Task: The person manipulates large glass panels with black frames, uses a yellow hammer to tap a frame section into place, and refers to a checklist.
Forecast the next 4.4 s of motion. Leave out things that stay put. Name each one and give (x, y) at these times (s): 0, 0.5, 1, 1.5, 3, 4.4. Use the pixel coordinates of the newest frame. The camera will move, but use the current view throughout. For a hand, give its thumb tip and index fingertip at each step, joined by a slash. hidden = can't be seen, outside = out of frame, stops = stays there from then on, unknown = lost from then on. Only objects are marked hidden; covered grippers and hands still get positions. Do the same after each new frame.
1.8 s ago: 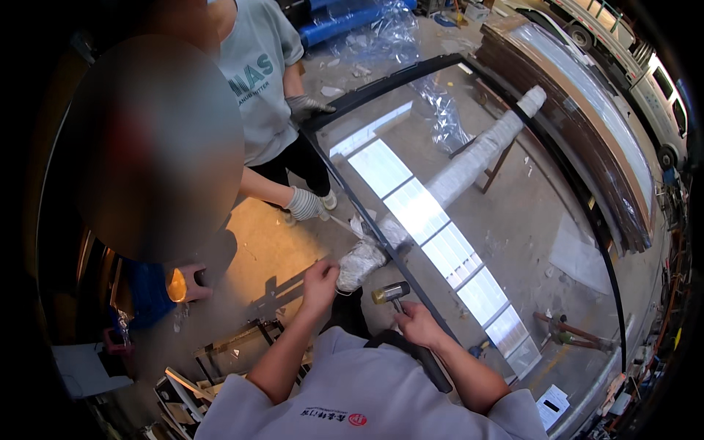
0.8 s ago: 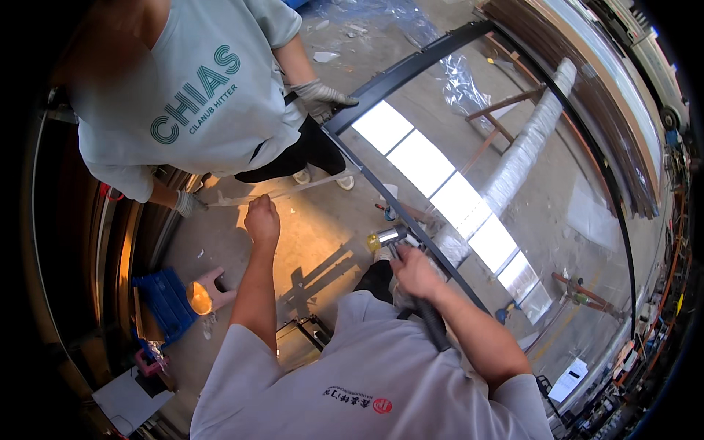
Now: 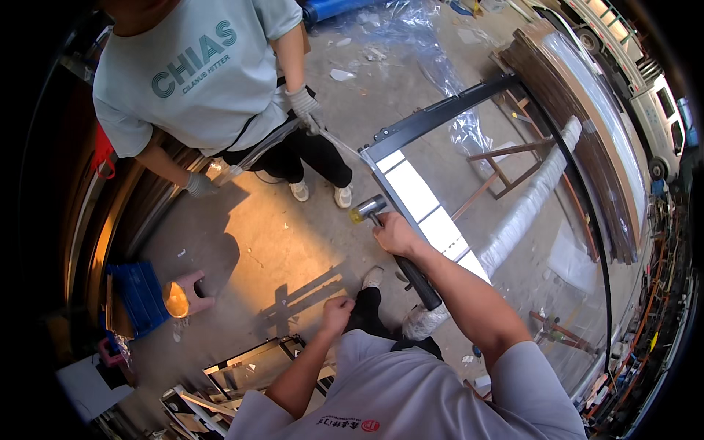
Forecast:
yellow-faced mallet with black handle: (396, 246) (379, 224) (430, 310) (451, 391) (500, 431) outside
white paper checklist: (550, 404) (550, 404) (550, 404) (550, 404) (547, 409) (534, 362)
left hand: (351, 303)/(353, 304) (346, 298)/(350, 301) (365, 240)/(369, 248) (373, 169)/(378, 176) (542, 397)/(546, 391) (532, 347)/(527, 344)
right hand: (372, 234)/(376, 233) (362, 203)/(363, 203) (426, 316)/(426, 321) (460, 375)/(457, 380) (510, 431)/(508, 432) outside

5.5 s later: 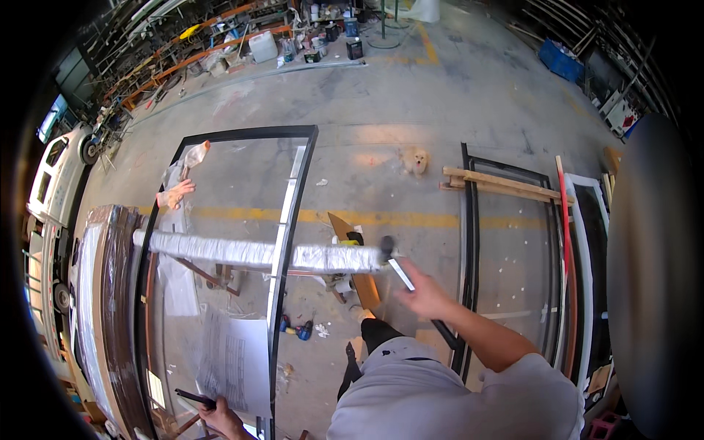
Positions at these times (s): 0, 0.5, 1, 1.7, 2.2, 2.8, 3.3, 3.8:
yellow-faced mallet with black handle: (416, 290) (259, 429) outside outside outside outside outside hidden
white paper checklist: (234, 361) outside outside outside outside hidden hidden outside
short black frame strip: (196, 398) outside outside outside outside outside outside outside
left hand: (218, 402)/(211, 400) outside outside outside outside outside outside outside
right hand: (399, 294)/(398, 265) outside/(291, 437) outside outside outside outside outside unknown

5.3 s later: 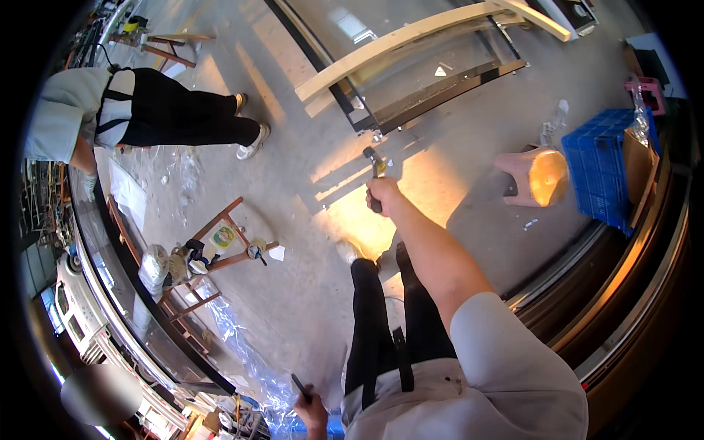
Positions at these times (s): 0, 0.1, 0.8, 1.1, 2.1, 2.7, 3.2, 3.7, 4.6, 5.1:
yellow-faced mallet with black handle: (376, 179) (375, 169) (397, 216) (455, 358) outside (441, 423) (441, 416) hidden hidden hidden
white paper checklist: (333, 423) (328, 371) (326, 351) (306, 321) (410, 347) (395, 412) (424, 423) (400, 432) (320, 398) (308, 374)
short black frame strip: (301, 388) (316, 398) (311, 379) (317, 324) (426, 340) (403, 413) (422, 427) (409, 432) (326, 419) (306, 382)
left hand: (312, 395)/(310, 387) (324, 399)/(323, 392) (316, 385)/(316, 377) (309, 335)/(315, 324) (412, 347)/(414, 340) (386, 422)/(390, 414) (409, 432)/(416, 425) (388, 433)/(397, 429) (317, 410)/(315, 404) (282, 398)/(281, 383)
right hand: (368, 185)/(367, 188) (367, 174)/(366, 176) (393, 224)/(395, 230) (443, 363)/(444, 363) outside (441, 424)/(437, 423) (440, 417)/(439, 415) (438, 420)/(438, 416) (328, 433)/(324, 428) (340, 383)/(334, 373)

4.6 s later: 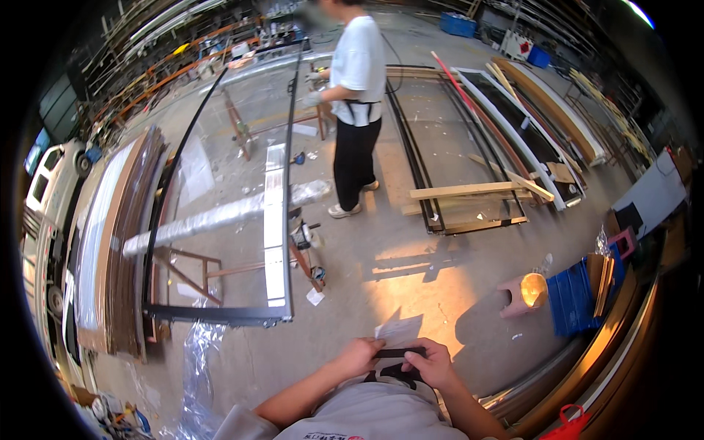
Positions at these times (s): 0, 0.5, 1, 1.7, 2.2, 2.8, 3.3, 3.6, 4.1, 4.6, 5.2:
white paper checklist: (398, 333) (435, 266) (424, 190) (398, 95) (390, 61) (380, 44) (361, 33) (343, 30) (334, 28) (328, 24) (327, 20)
short black frame strip: (398, 353) (430, 273) (412, 194) (395, 100) (390, 63) (379, 46) (364, 36) (352, 22) (341, 23) (336, 31) (336, 24)
left hand: (378, 359)/(383, 346) (410, 278)/(408, 273) (403, 198)/(403, 196) (390, 95)/(391, 97) (385, 58)/(385, 60) (373, 45)/(373, 45) (359, 35)/(358, 34) (356, 29)/(354, 31) (346, 25)/(345, 27) (326, 24)/(327, 24) (323, 21)/(326, 20)
right hand: (408, 355)/(405, 350) (449, 280)/(447, 274) (423, 197)/(420, 194) (399, 106)/(398, 105) (396, 67)/(394, 67) (383, 49)/(382, 49) (366, 35)/(364, 35) (352, 25)/(346, 22) (343, 25)/(340, 24) (336, 31)/(336, 31) (334, 25)/(335, 25)

